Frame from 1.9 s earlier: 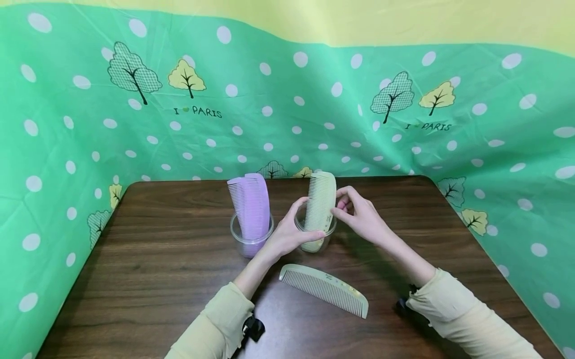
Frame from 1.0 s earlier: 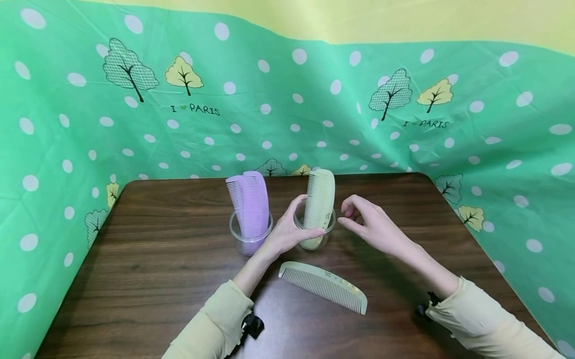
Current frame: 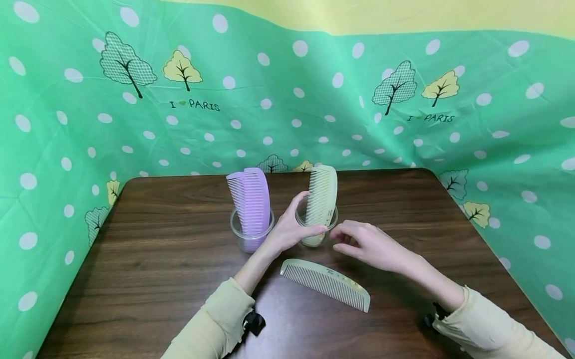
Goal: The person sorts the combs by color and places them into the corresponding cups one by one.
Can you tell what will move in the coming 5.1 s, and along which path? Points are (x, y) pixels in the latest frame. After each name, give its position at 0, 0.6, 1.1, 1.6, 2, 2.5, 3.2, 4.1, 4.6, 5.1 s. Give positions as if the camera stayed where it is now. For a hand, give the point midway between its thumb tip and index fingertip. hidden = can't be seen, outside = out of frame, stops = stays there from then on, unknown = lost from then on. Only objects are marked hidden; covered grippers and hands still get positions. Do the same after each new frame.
pale green comb: (326, 281) (326, 281) (326, 281) (326, 282) (326, 283) (326, 285) (335, 283) (336, 279) (333, 262) (330, 240)
right hand: (342, 246) (332, 269) (330, 276) (326, 279) (326, 279) (325, 280) (337, 273) (341, 270) (337, 254) (341, 232)

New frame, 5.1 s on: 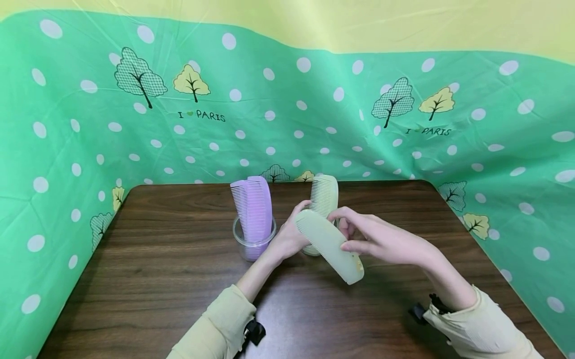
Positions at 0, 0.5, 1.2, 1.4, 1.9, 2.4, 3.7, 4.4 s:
pale green comb: (331, 245) (330, 233) (340, 200) (345, 189) (346, 180) (335, 185) (324, 204) (322, 210)
right hand: (342, 238) (348, 225) (362, 196) (367, 186) (367, 176) (359, 178) (344, 197) (343, 205)

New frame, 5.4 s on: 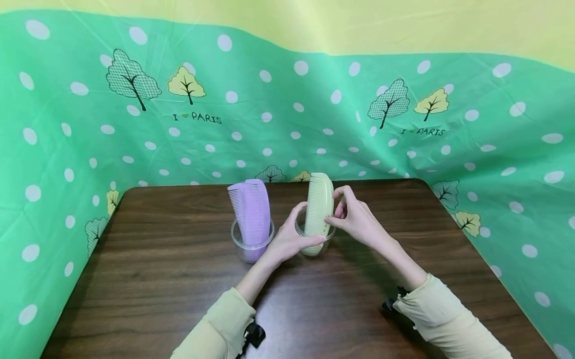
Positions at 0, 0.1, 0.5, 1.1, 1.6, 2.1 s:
left hand: (326, 219) (326, 220) (326, 220) (326, 219) (323, 217) (322, 208)

